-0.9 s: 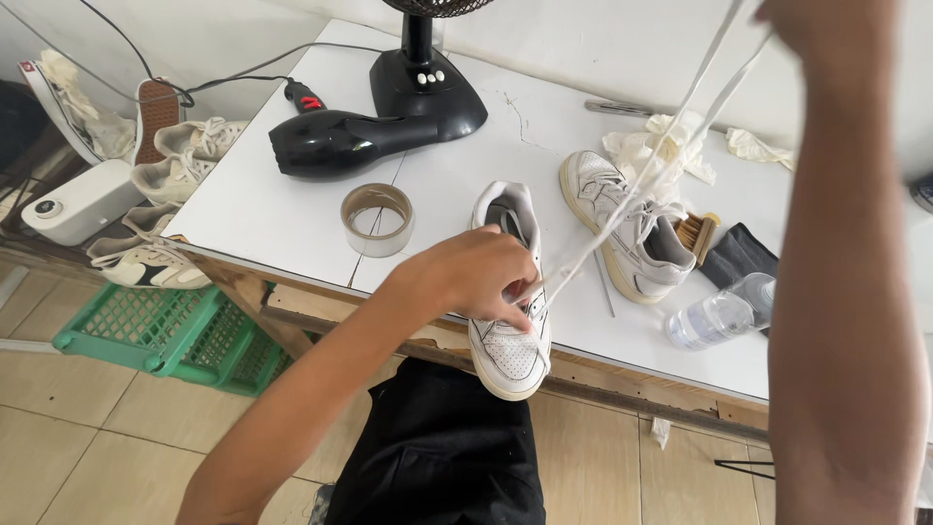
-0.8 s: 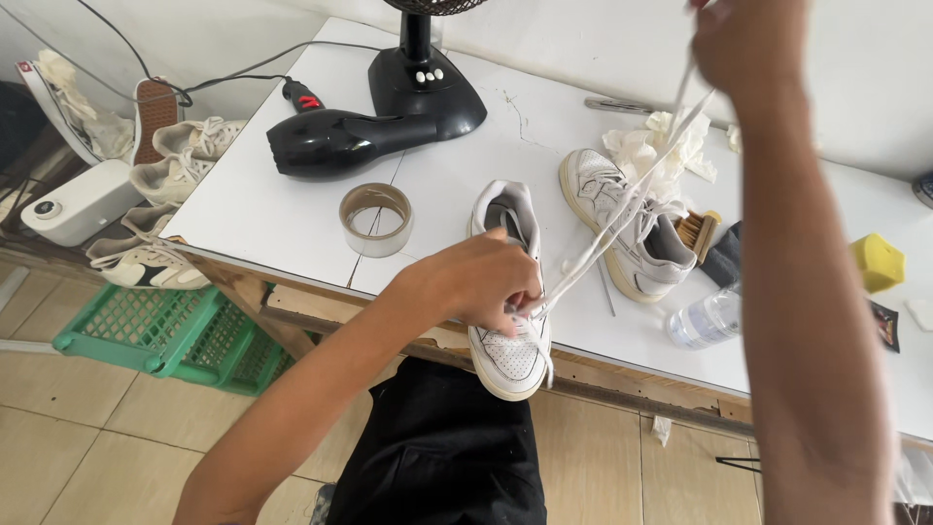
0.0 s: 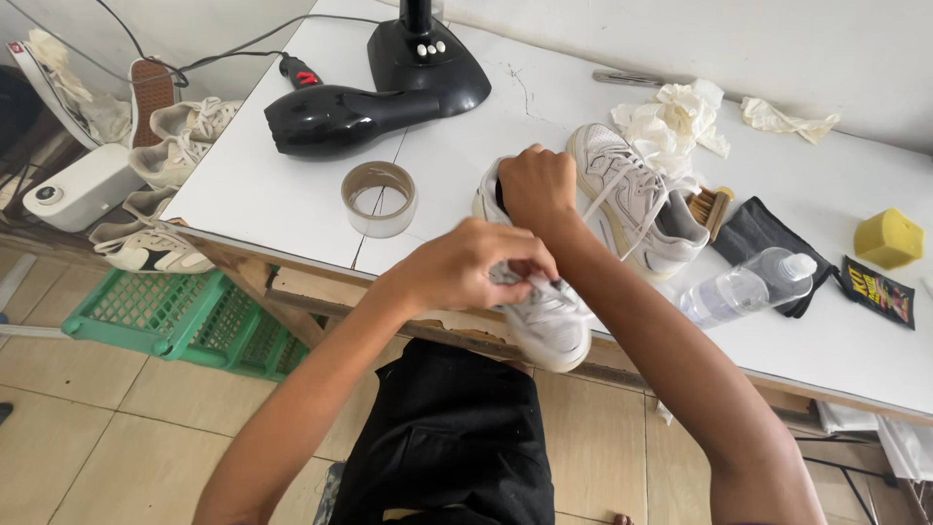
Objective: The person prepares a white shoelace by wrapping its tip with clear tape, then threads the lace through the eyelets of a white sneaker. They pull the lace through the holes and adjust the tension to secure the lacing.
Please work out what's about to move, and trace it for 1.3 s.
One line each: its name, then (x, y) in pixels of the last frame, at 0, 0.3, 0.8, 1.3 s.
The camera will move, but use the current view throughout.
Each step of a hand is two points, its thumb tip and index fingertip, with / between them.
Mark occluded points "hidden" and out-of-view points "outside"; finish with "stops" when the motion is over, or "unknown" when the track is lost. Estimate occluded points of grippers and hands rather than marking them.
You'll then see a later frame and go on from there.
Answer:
white shoelace: (557, 289) (563, 244) (597, 239) (547, 254)
left hand: (533, 291)/(554, 279) (541, 246)/(543, 230) (576, 170)/(558, 168) (556, 202)/(547, 179)
right hand: (527, 182)/(527, 187) (550, 168)/(549, 165) (726, 101)/(742, 93) (552, 213)/(565, 204)

